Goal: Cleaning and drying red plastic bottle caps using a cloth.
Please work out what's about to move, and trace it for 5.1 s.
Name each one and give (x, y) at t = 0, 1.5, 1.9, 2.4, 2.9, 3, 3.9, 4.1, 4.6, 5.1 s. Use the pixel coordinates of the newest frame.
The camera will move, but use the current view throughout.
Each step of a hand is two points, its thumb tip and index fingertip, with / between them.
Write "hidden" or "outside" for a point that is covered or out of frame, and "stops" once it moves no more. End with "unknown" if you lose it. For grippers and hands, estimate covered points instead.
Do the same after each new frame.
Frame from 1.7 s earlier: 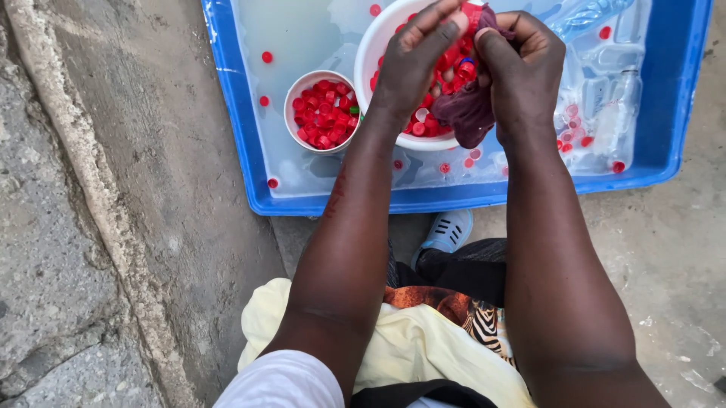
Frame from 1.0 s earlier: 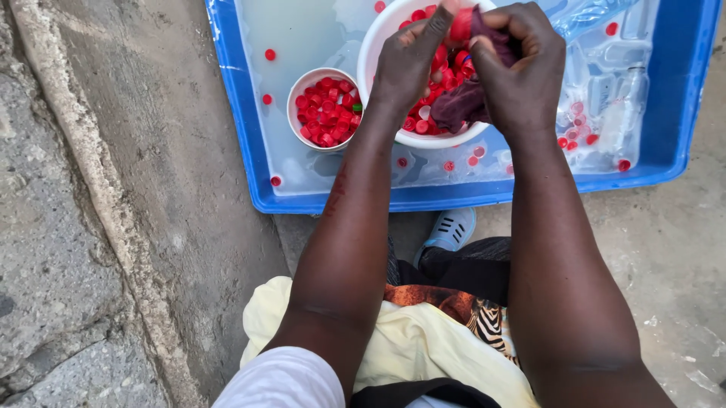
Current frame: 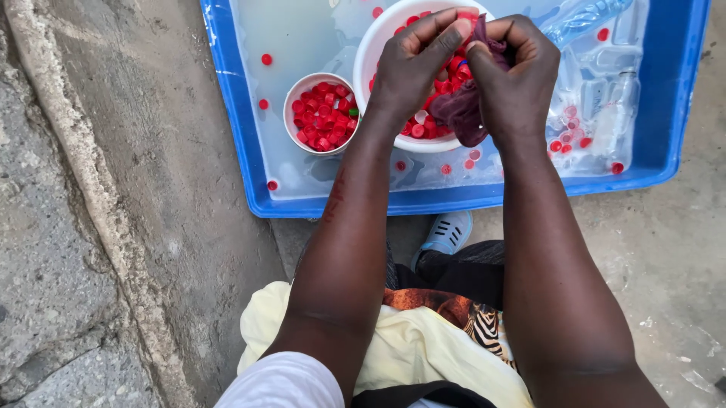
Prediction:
maroon cloth: (463, 107) (436, 111) (448, 111) (495, 74) (475, 90) (473, 92) (486, 98) (461, 58) (460, 56) (467, 95)
handful of red bottle caps: (458, 41) (442, 45) (452, 38) (446, 44) (452, 40) (446, 40) (425, 40) (418, 34) (424, 30) (448, 49)
left hand: (461, 25)/(470, 12) (445, 12)/(463, 36) (449, 32)/(453, 6) (441, 15)/(469, 26) (441, 24)/(467, 13) (437, 22)/(464, 20) (400, 3)/(443, 2) (397, 2)/outside (404, 3)/outside (452, 16)/(463, 3)
right hand: (478, 47)/(474, 46) (463, 40)/(458, 28) (469, 32)/(460, 26) (531, 8)/(518, 1) (510, 30)/(507, 13) (497, 43)/(488, 23) (504, 23)/outside (447, 68)/(461, 39) (449, 51)/(459, 50) (475, 21)/(489, 30)

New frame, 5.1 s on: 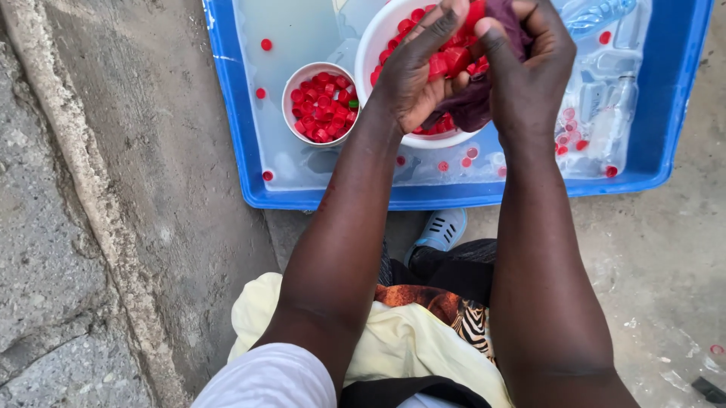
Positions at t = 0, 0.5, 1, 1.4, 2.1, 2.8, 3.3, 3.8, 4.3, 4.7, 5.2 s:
maroon cloth: (472, 95) (463, 96) (470, 100) (468, 96) (463, 100) (465, 95) (470, 85) (469, 78) (459, 77) (450, 49) (453, 92)
handful of red bottle caps: (454, 48) (451, 34) (448, 29) (455, 29) (459, 37) (455, 34) (431, 26) (454, 27) (431, 31) (443, 43) (420, 34)
left hand: (460, 15)/(471, 1) (457, 35)/outside (461, 27)/outside (462, 20)/(473, 11) (461, 16)/(473, 11) (456, 17)/outside (431, 6)/outside (463, 24)/outside outside outside/(465, 9) outside
right hand: (484, 20)/(497, 31) (491, 18)/(490, 15) (482, 41)/(483, 16) (468, 40)/(484, 14) (484, 35)/(485, 14) (484, 31)/(491, 7) (499, 19)/outside (487, 27)/outside (455, 37)/(465, 18) (474, 43)/(457, 28) (468, 40)/(476, 16)

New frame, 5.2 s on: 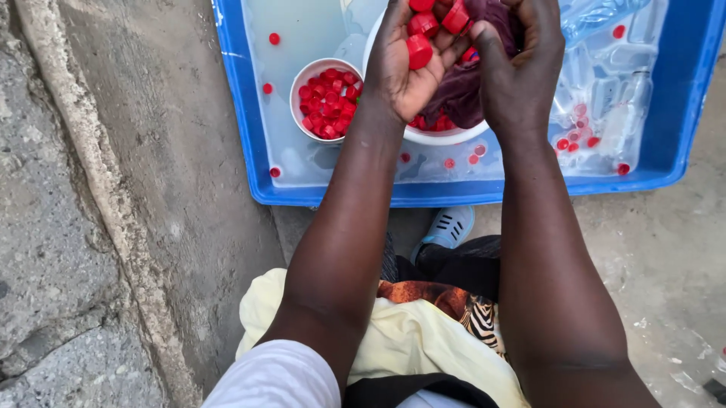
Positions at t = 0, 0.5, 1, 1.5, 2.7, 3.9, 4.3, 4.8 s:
maroon cloth: (463, 86) (480, 94) (468, 93) (480, 84) (484, 86) (474, 84) (469, 100) (461, 92)
handful of red bottle caps: (429, 27) (436, 35) (435, 51) (444, 45) (472, 26) (454, 49) (477, 28) (462, 31)
left hand: outside outside (433, 4)/(451, 14) outside/(465, 21) (476, 23)/outside outside/(476, 34) (476, 7)/(490, 7) (466, 1)/(476, 21)
right hand: (479, 33)/(487, 8) (494, 10)/(512, 31) (462, 39)/(467, 32) (504, 22)/(499, 21) (511, 17)/(513, 11) (477, 23)/(477, 12) (487, 18)/(492, 9) (474, 22)/(479, 21)

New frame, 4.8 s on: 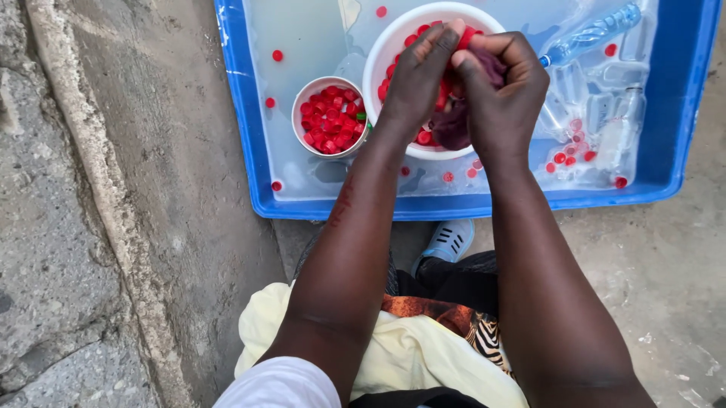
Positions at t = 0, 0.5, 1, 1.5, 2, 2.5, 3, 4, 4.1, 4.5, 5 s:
maroon cloth: (456, 116) (464, 117) (459, 96) (463, 120) (498, 123) (559, 83) (555, 87) (531, 88) (534, 87) (540, 97) (502, 110)
handful of red bottle caps: (456, 59) (441, 66) (446, 51) (435, 76) (316, 122) hidden hidden hidden hidden hidden hidden
handful of red bottle caps: hidden hidden hidden hidden hidden hidden hidden hidden hidden (428, 77) (443, 81)
left hand: (459, 32)/(469, 49) (436, 23)/(456, 47) (456, 39)/(464, 38) (437, 33)/(460, 49) (308, 96)/(324, 100) (437, 75)/(432, 44) (436, 85)/(455, 65) (441, 125)/(443, 101) (430, 126)/(433, 104) (435, 69)/(433, 65) (449, 56)/(454, 32)
right hand: (466, 51)/(471, 50) (478, 62)/(473, 37) (469, 64)/(452, 43) (492, 52)/(480, 38) (541, 35)/(551, 68) (675, 10)/(672, 49) (630, 30)/(632, 48) (623, 135)/(626, 149) (595, 102)/(600, 120) (549, 48)/(556, 74) (520, 27)/(509, 47)

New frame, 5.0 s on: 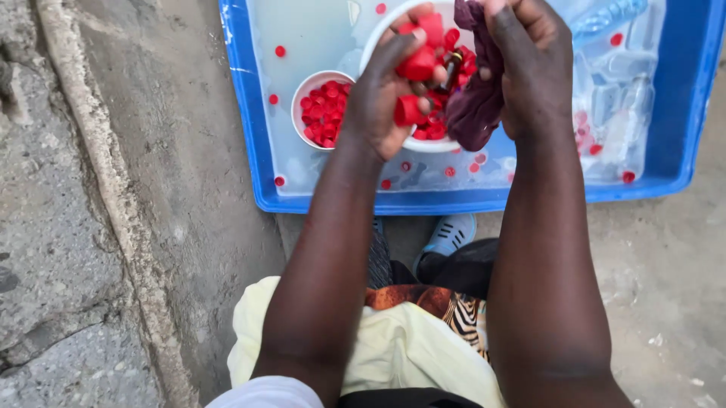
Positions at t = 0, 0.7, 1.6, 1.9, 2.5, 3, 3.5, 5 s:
maroon cloth: (476, 93) (463, 79) (464, 84) (433, 99) (443, 57) (458, 82) (456, 97) (467, 86)
handful of red bottle caps: (417, 66) (431, 52) (437, 33) (420, 38) (411, 30) (433, 42) (446, 37) (430, 44)
left hand: (421, 38)/(428, 15) (439, 31)/(444, 21) (445, 31)/(452, 2) (425, 15)/(439, 27) (423, 16)/(428, 23) (438, 33)/(453, 12) (456, 24)/outside (424, 8)/(445, 19)
right hand: (489, 4)/(480, 26) (485, 13)/(482, 4) (469, 31)/(458, 22) (436, 34)/(432, 22) (437, 59)/(422, 23) (488, 9)/(479, 13) (481, 15)/(468, 17) (486, 25)/(470, 11)

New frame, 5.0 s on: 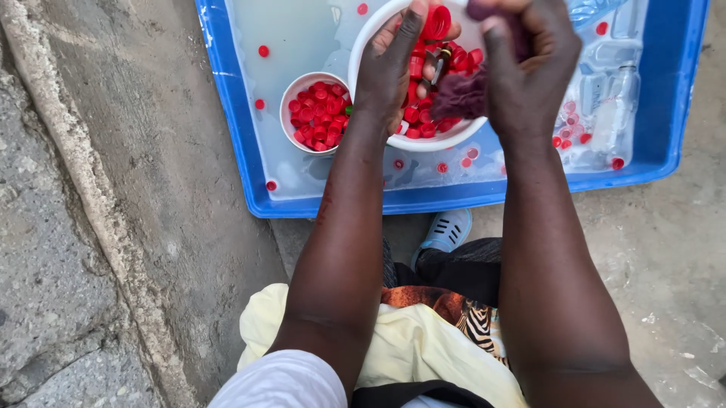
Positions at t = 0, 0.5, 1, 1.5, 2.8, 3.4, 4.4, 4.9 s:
maroon cloth: (467, 91) (463, 100) (471, 107) (478, 91) (433, 112) (443, 110) (470, 90) (450, 111)
handful of red bottle caps: (427, 45) (422, 51) (439, 88) (449, 71) (425, 58) (426, 66) (438, 72) (428, 49)
left hand: (420, 10)/(441, 19) (401, 6)/(447, 16) (440, 20)/(473, 52) (449, 26)/(470, 32) (438, 32)/(441, 28) (426, 28)/(444, 36) (443, 34)/(457, 33) (423, 16)/(433, 5)
right hand: (486, 28)/(470, 13) (495, 14)/(498, 32) (454, 56)/(462, 26) (497, 19)/(501, 12) (454, 57)/(437, 29) (459, 56)/(444, 40) (500, 33)/(479, 13) (478, 50)/(459, 17)

